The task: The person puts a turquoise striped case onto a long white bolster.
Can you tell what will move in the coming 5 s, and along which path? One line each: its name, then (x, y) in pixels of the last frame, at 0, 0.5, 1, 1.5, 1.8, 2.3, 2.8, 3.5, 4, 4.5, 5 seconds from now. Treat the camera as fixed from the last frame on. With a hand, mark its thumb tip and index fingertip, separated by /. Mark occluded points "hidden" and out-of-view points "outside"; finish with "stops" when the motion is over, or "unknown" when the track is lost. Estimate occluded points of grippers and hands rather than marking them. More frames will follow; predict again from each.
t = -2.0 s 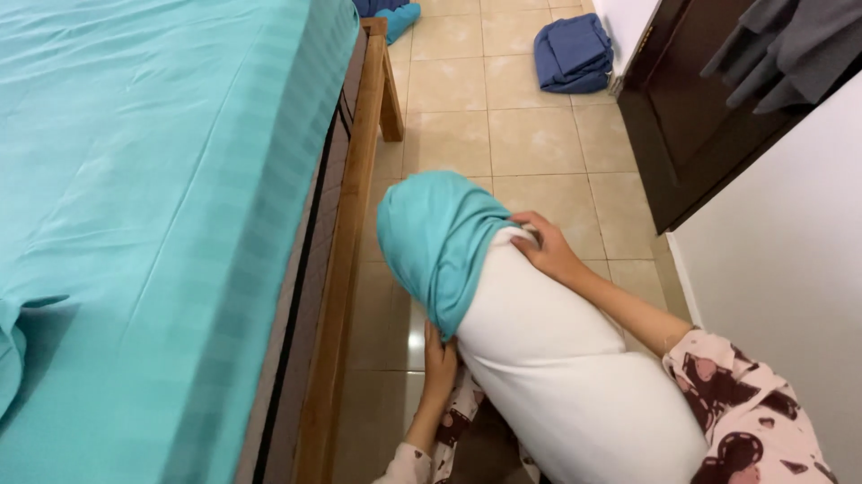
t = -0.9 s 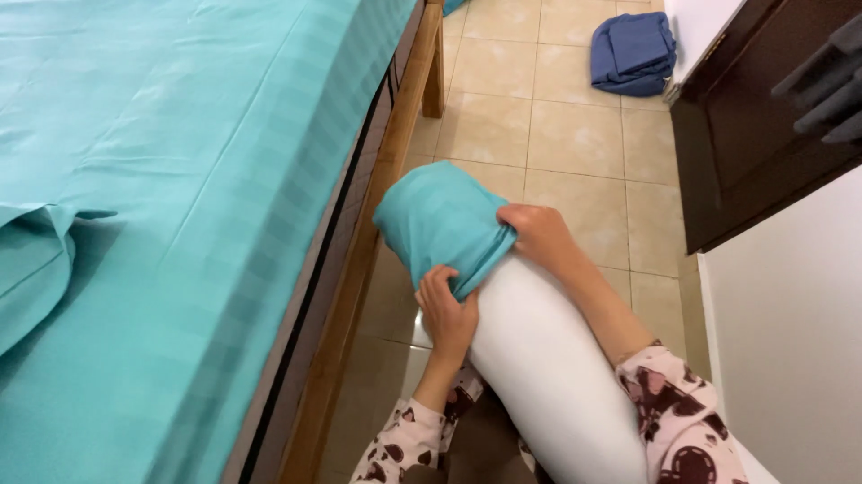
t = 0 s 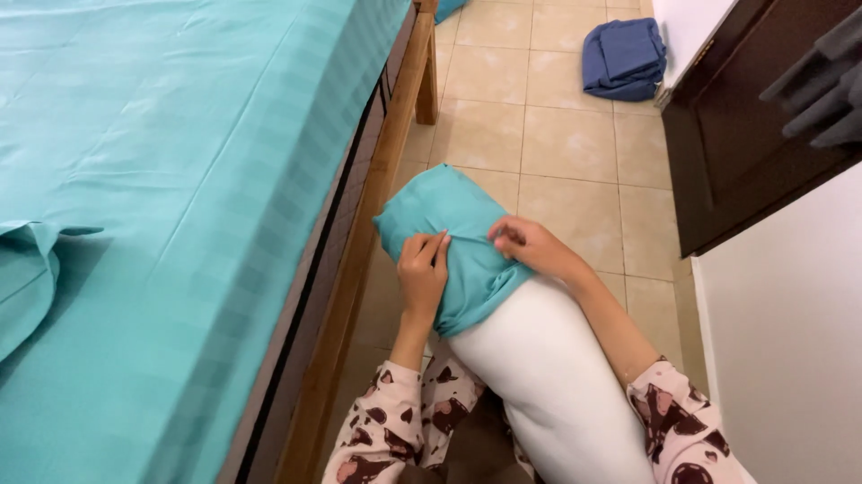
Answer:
left hand: (448, 239)/(445, 232) (442, 248)/(420, 235) (453, 274)/(445, 280) (449, 245)/(446, 243) (474, 260)/(469, 261) (409, 180)/(400, 180) (425, 177)/(414, 175) (405, 236)/(390, 224) (455, 275)/(448, 278) (471, 295)/(455, 298) (432, 293)/(427, 294)
right hand: (491, 272)/(491, 264) (501, 223)/(498, 219) (501, 225)/(506, 226) (482, 221)/(501, 222) (484, 217)/(473, 203) (475, 226)/(473, 224) (472, 211)/(474, 208) (475, 213)/(476, 209) (478, 214)/(482, 212) (474, 220)/(492, 222) (474, 239)/(469, 225)

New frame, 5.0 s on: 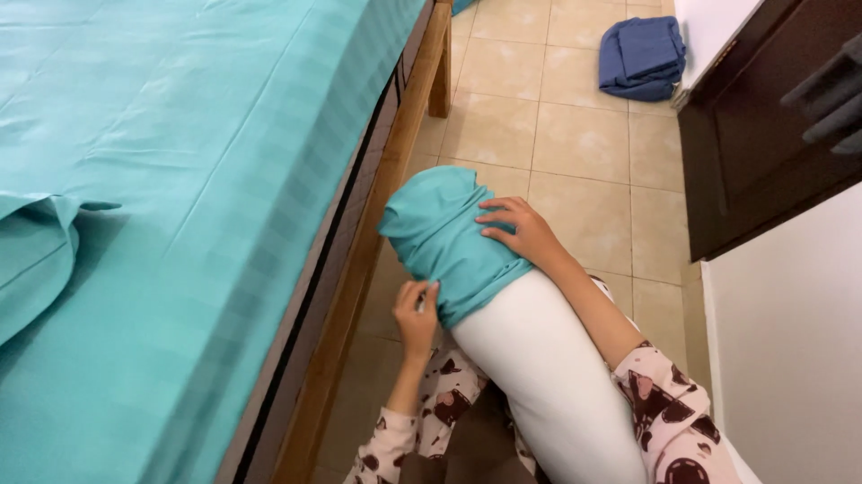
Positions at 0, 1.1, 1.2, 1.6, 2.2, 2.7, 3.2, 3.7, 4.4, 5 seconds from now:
long white bolster: (539, 354) (531, 355) (532, 353) (550, 338) (547, 342) (545, 341) (537, 343) (554, 338) (547, 345) (552, 348)
turquoise striped bolster case: (451, 245) (439, 248) (446, 244) (475, 233) (472, 239) (466, 230) (465, 233) (481, 235) (457, 237) (457, 240)
left hand: (440, 288)/(435, 288) (454, 291)/(451, 290) (438, 288)/(434, 281) (447, 285)/(448, 282) (434, 209)/(425, 202) (485, 265)/(480, 266) (423, 257)/(413, 246) (456, 276)/(451, 283) (474, 290)/(469, 291) (489, 297)/(484, 291)
right hand: (484, 235)/(479, 221) (490, 227)/(496, 226) (504, 222)/(508, 226) (529, 188)/(539, 200) (508, 211)/(527, 222) (518, 207)/(524, 189) (519, 211)/(521, 211) (535, 192)/(534, 192) (498, 235)/(497, 228) (519, 214)/(519, 211)

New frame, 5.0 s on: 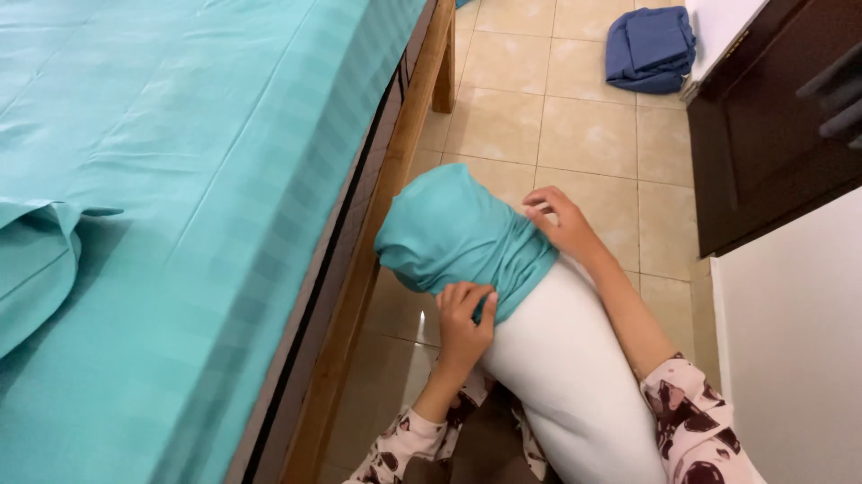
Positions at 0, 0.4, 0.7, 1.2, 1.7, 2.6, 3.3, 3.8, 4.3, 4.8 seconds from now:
long white bolster: (560, 350) (570, 348) (564, 339) (536, 340) (543, 353) (531, 354) (531, 354) (540, 348) stops
turquoise striped bolster case: (465, 239) (471, 235) (482, 202) (469, 202) (471, 216) (457, 244) (466, 241) (481, 244) (473, 224) (475, 234)
left hand: (497, 297)/(491, 291) (501, 317)/(465, 290) (473, 312)/(476, 291) (452, 261)/(447, 247) (503, 289)/(457, 256) (415, 175)/(407, 177) (456, 182)/(437, 160) (493, 205)/(490, 203) (512, 238)/(509, 235) (535, 290)/(533, 285)
right hand: (528, 214)/(528, 210) (550, 242)/(539, 241) (507, 249)/(514, 247) (481, 259)/(482, 253) (529, 261)/(520, 245) (480, 267)/(477, 262) (495, 257)/(497, 254) (522, 219)/(519, 208) (544, 213)/(542, 213) (531, 215)/(526, 199)

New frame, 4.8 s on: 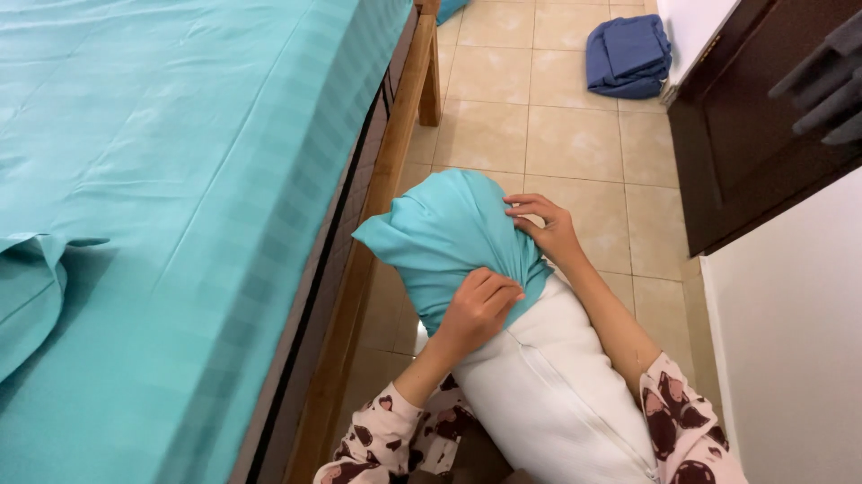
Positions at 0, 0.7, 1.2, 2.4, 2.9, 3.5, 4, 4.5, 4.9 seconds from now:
long white bolster: (532, 360) (532, 355) (532, 351) (533, 361) (544, 354) (558, 327) (549, 339) (554, 345) (547, 345)
turquoise striped bolster case: (458, 243) (470, 236) (477, 243) (465, 241) (465, 246) (484, 188) (491, 203) (489, 211) (487, 209)
left hand: (520, 296)/(518, 291) (482, 258)/(482, 261) (455, 229)/(451, 227) (489, 286)/(483, 285) (466, 282)/(449, 279) (487, 280)/(456, 244) (500, 277)/(502, 273) (514, 286)/(507, 281) (509, 284)/(491, 269)
right hand: (514, 221)/(507, 206) (528, 217)/(523, 217) (521, 211)/(521, 205) (511, 224)/(515, 224) (516, 231)/(509, 215) (544, 206)/(547, 206) (516, 227)/(530, 213) (533, 223)/(550, 232) (524, 222)/(544, 229)

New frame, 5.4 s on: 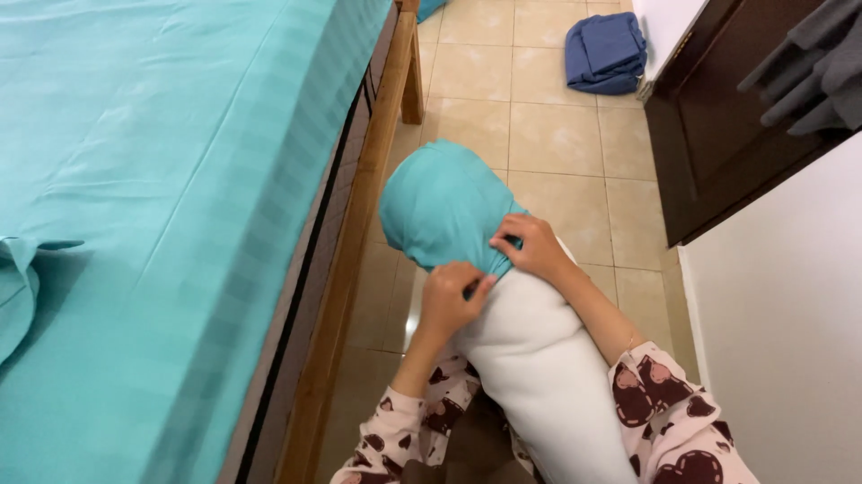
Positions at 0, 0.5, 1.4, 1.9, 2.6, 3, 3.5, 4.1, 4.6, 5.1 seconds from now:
turquoise striped bolster case: (447, 211) (456, 224) (460, 221) (473, 222) (463, 220) (478, 221) (468, 214) (459, 214) (464, 214) (483, 218)
left hand: (493, 279)/(479, 284) (448, 207)/(447, 206) (516, 243)/(512, 238) (467, 214)/(460, 201) (458, 239)/(439, 233) (449, 234)/(441, 228) (486, 268)/(482, 266) (493, 268)/(487, 272) (472, 258)/(466, 253) (439, 244)/(436, 248)
right hand: (492, 240)/(500, 236) (470, 253)/(484, 253) (493, 189)/(492, 159) (513, 191)/(519, 194) (517, 184)/(519, 190) (525, 229)/(532, 232) (521, 208)/(514, 199) (502, 190)/(500, 184) (522, 180)/(524, 187) (531, 194)/(531, 195)

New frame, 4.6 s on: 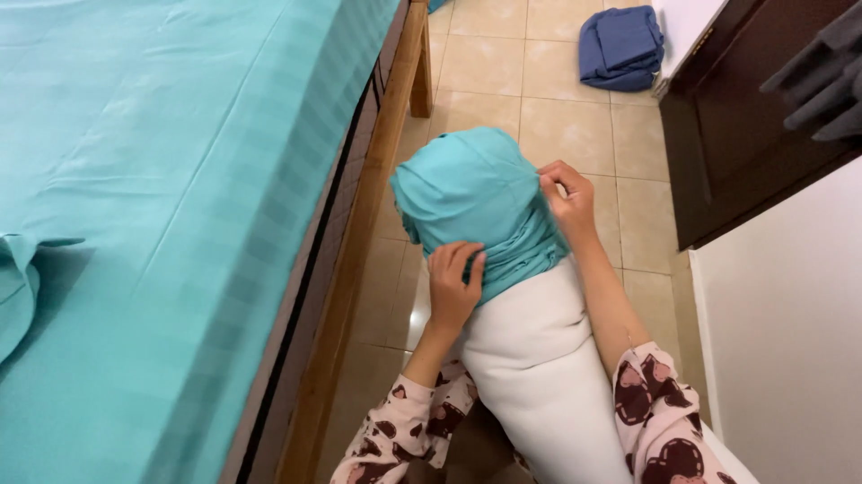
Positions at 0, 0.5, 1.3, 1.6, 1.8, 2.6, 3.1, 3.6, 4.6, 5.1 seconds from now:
turquoise striped bolster case: (478, 212) (496, 216) (459, 221) (451, 215) (451, 215) (467, 215) (437, 228) (433, 234) (440, 242) (430, 243)
left hand: (485, 257)/(480, 253) (451, 242)/(448, 246) (452, 229)/(449, 220) (495, 269)/(494, 262) (494, 267)/(491, 257) (463, 263)/(446, 238) (427, 273)/(417, 260) (440, 229)/(427, 224) (482, 268)/(475, 272) (481, 277)/(473, 279)
right hand: (538, 179)/(540, 186) (546, 193)/(546, 194) (506, 230)/(508, 224) (492, 206)/(487, 189) (498, 196)/(497, 194) (523, 206)/(525, 215) (446, 297)/(447, 265) (466, 278)/(453, 252) (473, 211)/(470, 196) (463, 206)/(463, 203)

